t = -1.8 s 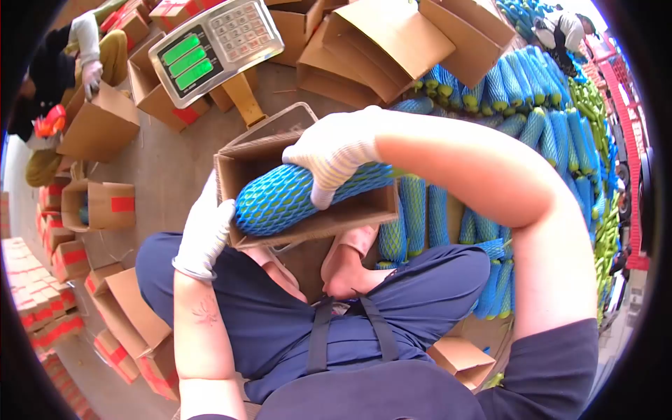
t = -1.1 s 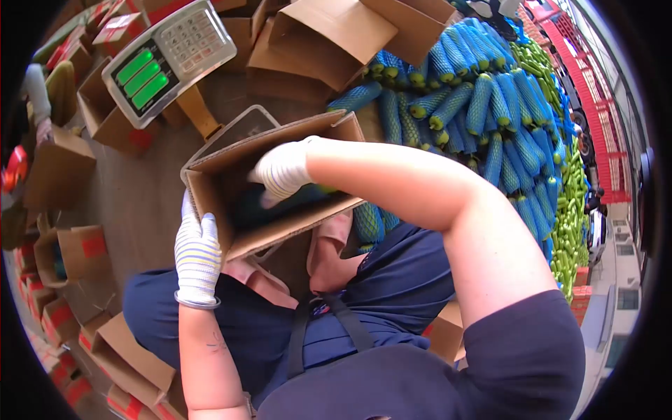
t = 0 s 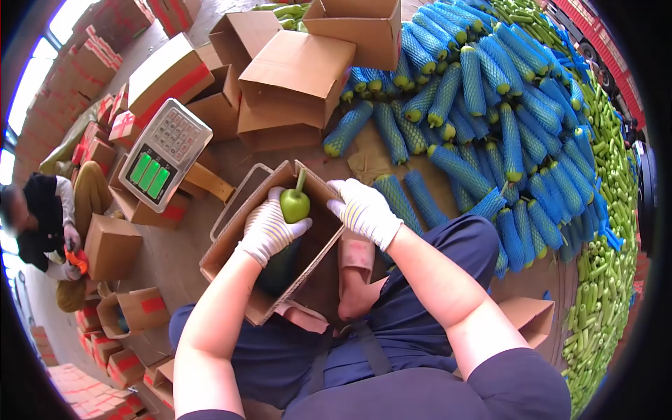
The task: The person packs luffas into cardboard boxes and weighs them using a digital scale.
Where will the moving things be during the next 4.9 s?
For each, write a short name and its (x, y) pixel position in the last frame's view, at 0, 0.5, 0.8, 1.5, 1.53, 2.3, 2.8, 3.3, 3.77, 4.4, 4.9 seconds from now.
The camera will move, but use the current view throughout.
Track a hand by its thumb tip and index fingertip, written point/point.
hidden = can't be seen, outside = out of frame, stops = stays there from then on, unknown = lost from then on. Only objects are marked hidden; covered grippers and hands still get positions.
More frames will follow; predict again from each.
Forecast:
open cardboard box: (273, 241) (270, 246) (270, 243) (358, 230) (358, 230) (301, 233) (286, 237) (272, 240) stops
luffa in blue foam net: (284, 239) (287, 251) (292, 244) (213, 269) (237, 276) (459, 232) (446, 186) stops
left hand: (312, 227)/(290, 197) (312, 223)/(282, 206) (312, 226)/(282, 213) (92, 274)/(137, 183) (101, 272)/(166, 175) (341, 309)/(336, 281) (337, 306)/(326, 282) (340, 321)/(332, 327) (351, 341)/(344, 345) (383, 318)/(376, 320) (358, 283)/(346, 283)
right hand: (327, 205)/(329, 189) (318, 208)/(321, 203) (317, 207)/(321, 202) (333, 284)/(311, 180) (349, 320)/(313, 192) (459, 238)/(465, 220) (433, 223)/(438, 209) (412, 331)/(410, 329) (415, 329)/(416, 331) (471, 221)/(473, 221) (504, 162)/(519, 157)

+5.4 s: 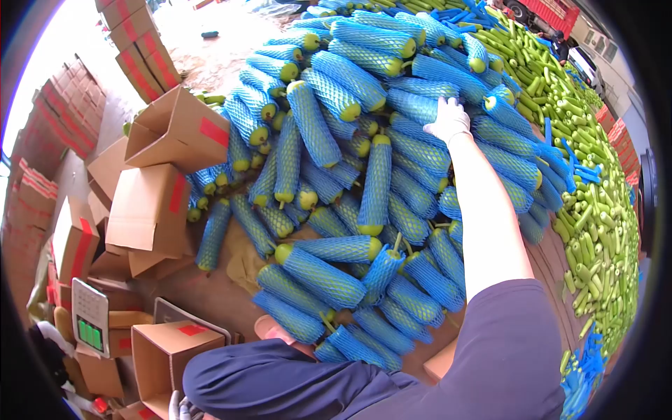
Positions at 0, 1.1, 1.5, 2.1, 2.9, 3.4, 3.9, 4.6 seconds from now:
luffa in blue foam net: (313, 123) (308, 118) (206, 220) (124, 389) (167, 375) (179, 370) (189, 366) (189, 381)
left hand: (183, 406)/(178, 394) (136, 369)/(132, 346) (136, 335)/(136, 298) (136, 392)/(111, 364) (175, 369)/(163, 353) (188, 363)/(176, 355) (198, 360)/(184, 353) (198, 360)/(183, 343)
right hand: (425, 130)/(441, 104) (309, 157)/(335, 129) (250, 267)/(237, 234) (178, 377)/(161, 364) (175, 354)/(172, 348) (176, 357)/(172, 349) (171, 352)/(171, 350) (145, 316)/(140, 302)

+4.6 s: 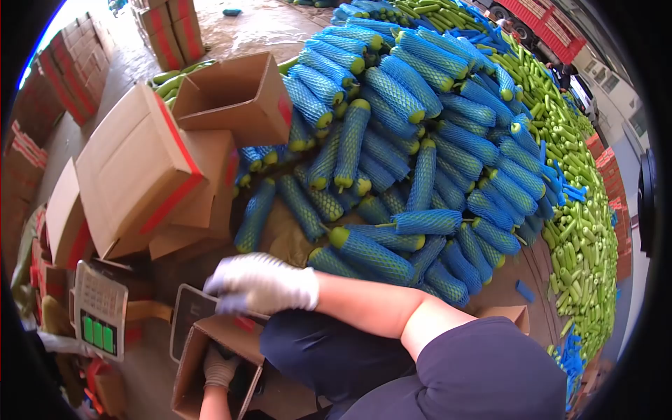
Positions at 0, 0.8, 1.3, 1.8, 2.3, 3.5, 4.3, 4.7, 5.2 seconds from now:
luffa in blue foam net: (395, 94) (392, 98) (171, 388) (218, 376) (237, 360) (229, 377) stops
luffa in blue foam net: hidden hidden hidden hidden hidden (288, 246) (195, 387) (199, 367) (196, 394)
left hand: (243, 354)/(220, 336) (233, 349)/(224, 337) outside/(139, 355) (232, 399)/(208, 361) (251, 371)/(226, 351) (216, 413)/(169, 399) (217, 393)/(182, 363) (222, 368)/(194, 344) (162, 412)/(159, 406)
right hand: (232, 308)/(219, 291) (401, 110)/(411, 100) (287, 399)/(224, 331) (293, 274)/(277, 236) (367, 213)/(366, 195) (380, 271)/(323, 258) (189, 332)/(173, 298) (209, 352)/(189, 326) (226, 363)/(205, 341)

